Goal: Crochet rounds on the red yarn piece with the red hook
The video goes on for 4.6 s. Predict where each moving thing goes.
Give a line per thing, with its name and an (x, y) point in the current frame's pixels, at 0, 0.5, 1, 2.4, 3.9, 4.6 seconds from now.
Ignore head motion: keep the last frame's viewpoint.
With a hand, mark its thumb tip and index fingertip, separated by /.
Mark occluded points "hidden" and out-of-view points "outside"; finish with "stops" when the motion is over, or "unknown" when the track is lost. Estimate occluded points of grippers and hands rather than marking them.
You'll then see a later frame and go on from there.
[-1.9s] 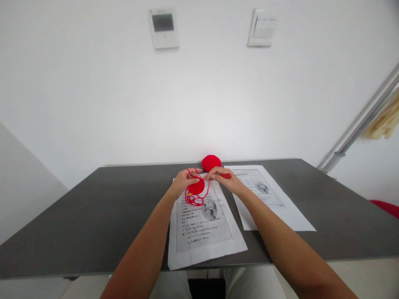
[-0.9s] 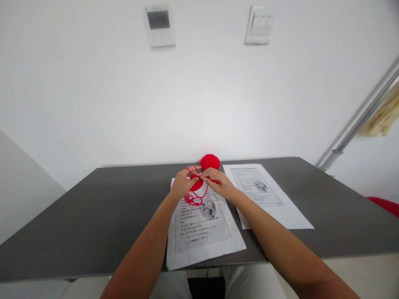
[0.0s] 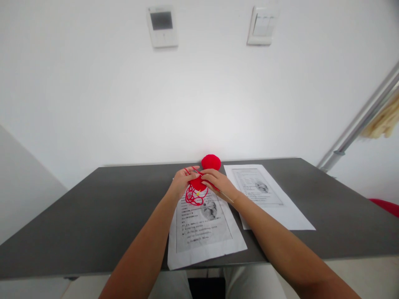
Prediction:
red crocheted piece: (198, 184) (199, 183) (197, 183) (202, 190) (199, 192) (202, 190)
red-handled crochet hook: (213, 185) (211, 187) (213, 185) (222, 172) stops
left hand: (201, 175)/(199, 168) (202, 174)/(199, 165) (199, 177)/(198, 167) (203, 181)/(204, 173) (203, 189)/(204, 181) (204, 183)/(202, 178)
right hand: (203, 183)/(199, 180) (203, 181)/(199, 179) (203, 180)/(200, 182) (218, 161)/(211, 176) (213, 165)/(210, 177) (213, 163)/(207, 174)

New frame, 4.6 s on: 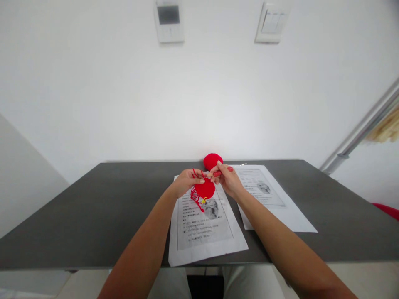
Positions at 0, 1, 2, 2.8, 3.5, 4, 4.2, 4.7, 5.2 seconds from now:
red crocheted piece: (205, 189) (198, 183) (210, 191) (200, 183) (202, 184) (200, 183) (198, 185) (196, 184) (188, 182)
red-handled crochet hook: (224, 171) (225, 175) (227, 172) (226, 170) (219, 181) (215, 188) (218, 184) (220, 182) (220, 182)
left hand: (207, 182)/(204, 177) (205, 178)/(205, 178) (202, 174)/(198, 190) (204, 179)/(206, 170) (206, 180)/(205, 165) (206, 176)/(206, 168) (203, 180)/(206, 171) (203, 179)/(206, 167) (196, 177)/(200, 164)
right hand: (216, 162)/(210, 173) (210, 173)/(206, 174) (222, 169)/(217, 172) (215, 167)/(212, 169) (207, 175)/(203, 176) (203, 180)/(200, 179) (205, 179)/(202, 177) stops

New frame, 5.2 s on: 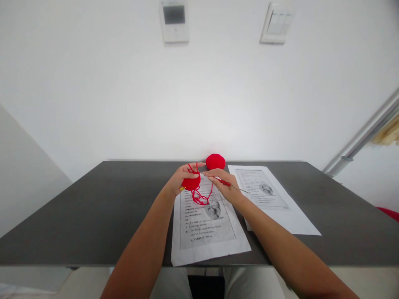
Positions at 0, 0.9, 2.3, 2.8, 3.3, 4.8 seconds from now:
red crocheted piece: (191, 182) (186, 183) (196, 187) (200, 186) (210, 182) (234, 167)
red-handled crochet hook: (224, 183) (226, 181) (226, 177) (225, 182) (234, 169) (251, 163)
left hand: (200, 177)/(204, 165) (194, 178)/(201, 171) (203, 182)/(202, 176) (207, 181)/(209, 172) (197, 162)/(201, 173) (178, 158)/(182, 164)
right hand: (210, 178)/(205, 177) (209, 180)/(206, 180) (210, 174)/(207, 176) (209, 179)/(207, 179) (221, 168)/(220, 171) (241, 157)/(239, 160)

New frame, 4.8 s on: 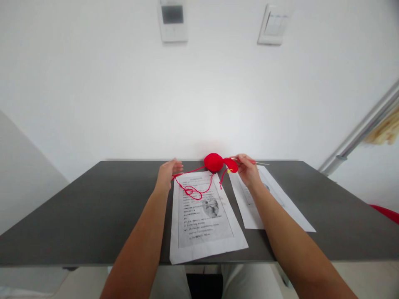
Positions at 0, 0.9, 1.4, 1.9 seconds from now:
red crocheted piece: (231, 165) (213, 184) (208, 186) (208, 183)
red-handled crochet hook: (248, 161) (229, 169) stops
left hand: (176, 157)/(180, 163) (193, 158)/(205, 164) (191, 158)/(194, 158) (205, 166)/(210, 171)
right hand: (238, 156)/(237, 159) (216, 169)/(216, 172) stops

